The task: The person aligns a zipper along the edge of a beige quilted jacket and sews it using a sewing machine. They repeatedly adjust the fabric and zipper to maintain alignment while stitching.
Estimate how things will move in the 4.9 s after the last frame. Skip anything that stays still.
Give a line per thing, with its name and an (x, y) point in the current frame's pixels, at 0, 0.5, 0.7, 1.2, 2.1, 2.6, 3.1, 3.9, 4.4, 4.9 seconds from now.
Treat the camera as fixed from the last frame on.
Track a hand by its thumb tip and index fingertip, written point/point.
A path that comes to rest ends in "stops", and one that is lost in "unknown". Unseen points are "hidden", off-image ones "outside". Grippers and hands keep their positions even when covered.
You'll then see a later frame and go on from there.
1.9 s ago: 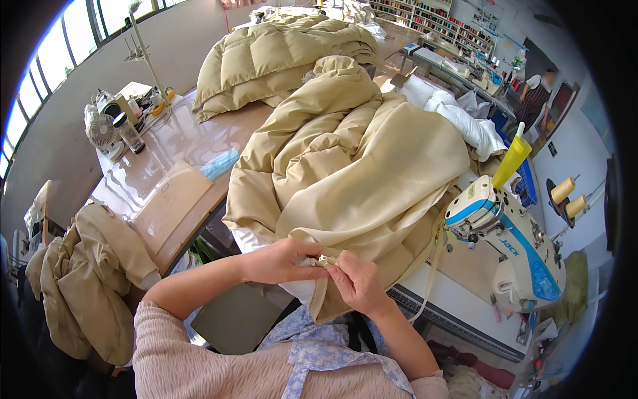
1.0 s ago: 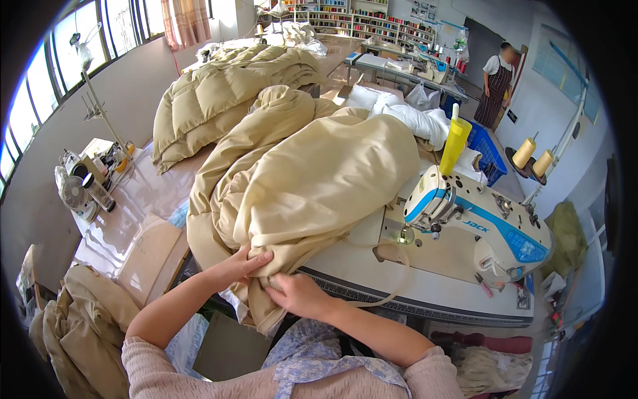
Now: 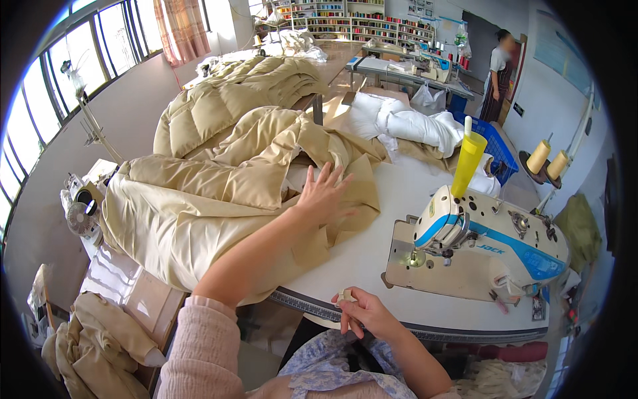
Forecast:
beige quilted jacket with lining: (239, 195) (258, 236) (263, 240) (204, 222) (202, 192) (279, 262) (281, 256) (301, 264) (287, 275) (284, 280)
beige zipper: (344, 298) (359, 329) (351, 325) (347, 321) hidden hidden hidden hidden (375, 378) (393, 343)
left hand: (343, 205)/(339, 173) (268, 290)/(271, 286) (192, 251)/(201, 250) (89, 144)/(89, 130) (159, 92)/(167, 82) (380, 240)/(385, 233) (395, 239)/(392, 231) (391, 259)/(398, 245) (330, 287)/(340, 270) (390, 326)/(393, 315)
right hand: (342, 301)/(334, 301) (385, 284)/(378, 284) (386, 286)/(380, 278) (340, 273)/(348, 265) (181, 246)/(189, 244) (360, 361)/(354, 358) (359, 353)/(357, 350) (354, 370)/(348, 374) (393, 362)/(383, 363) (385, 350)/(377, 350)

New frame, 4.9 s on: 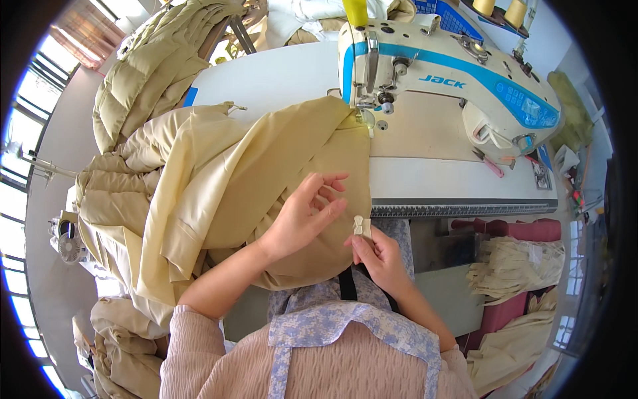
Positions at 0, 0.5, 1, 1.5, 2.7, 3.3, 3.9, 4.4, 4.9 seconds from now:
beige quilted jacket with lining: (224, 195) (224, 195) (224, 195) (224, 195) (226, 188) (231, 185) (234, 179) (235, 179) (231, 184)
beige zipper: (362, 228) (362, 232) (353, 240) (360, 242) (362, 198) (357, 201) (350, 204) (350, 206) (354, 201)
left hand: (345, 207)/(347, 193) (355, 223)/(352, 220) (344, 205)/(342, 206) (356, 230)/(356, 228) (362, 137)/(362, 141) (358, 146)/(360, 144) (351, 150)/(348, 147) (350, 151)/(348, 147) (356, 157)/(361, 147)
right hand: (352, 240)/(345, 242) (347, 235)/(354, 226) (341, 253)/(342, 247) (351, 245)/(354, 236) (361, 235)/(342, 239) (349, 245)/(347, 249) (345, 248)/(348, 257) (346, 247)/(345, 249) (346, 251)/(348, 256)

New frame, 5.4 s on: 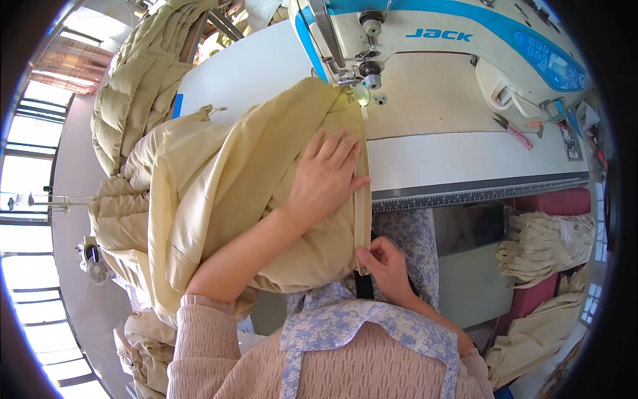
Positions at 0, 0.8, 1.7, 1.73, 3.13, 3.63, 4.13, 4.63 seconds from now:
beige quilted jacket with lining: (229, 195) (239, 192) (221, 185) (223, 182) (230, 145) (226, 157) (224, 156) (227, 164)
beige zipper: (362, 195) (362, 200) (368, 166) (370, 165) stops
left hand: (364, 181)/(357, 146) (363, 176)/(358, 144) (370, 180)/(363, 146) (372, 181)/(365, 146) (366, 144)/(355, 115) (367, 144)/(356, 113) (366, 143)/(354, 112) (364, 137)/(355, 115)
right hand: (358, 251)/(362, 256) (360, 250)/(363, 255) (385, 129)/(392, 126) (384, 111)/(391, 110) (352, 28)/(335, 40) (349, 25)/(329, 39) (353, 26)/(328, 38) (357, 32)/(340, 42)

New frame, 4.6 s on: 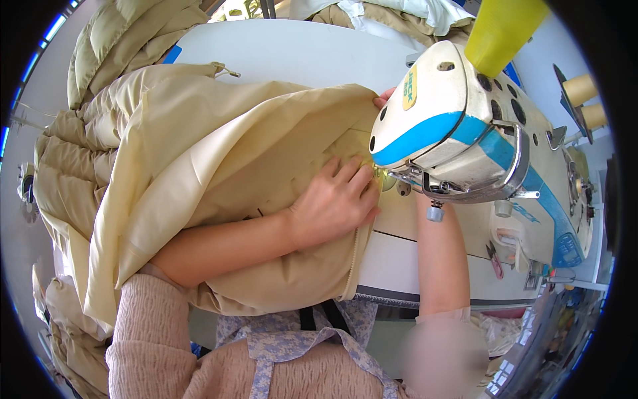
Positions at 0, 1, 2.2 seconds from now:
beige quilted jacket with lining: (204, 190) (198, 221) (213, 200)
beige zipper: (361, 239) (342, 266) (355, 237)
left hand: (366, 211)/(370, 186) (326, 260)/(351, 246) (333, 240)/(355, 235)
right hand: (422, 97)/(397, 93) (331, 333)/(320, 318) (321, 303)/(315, 290)

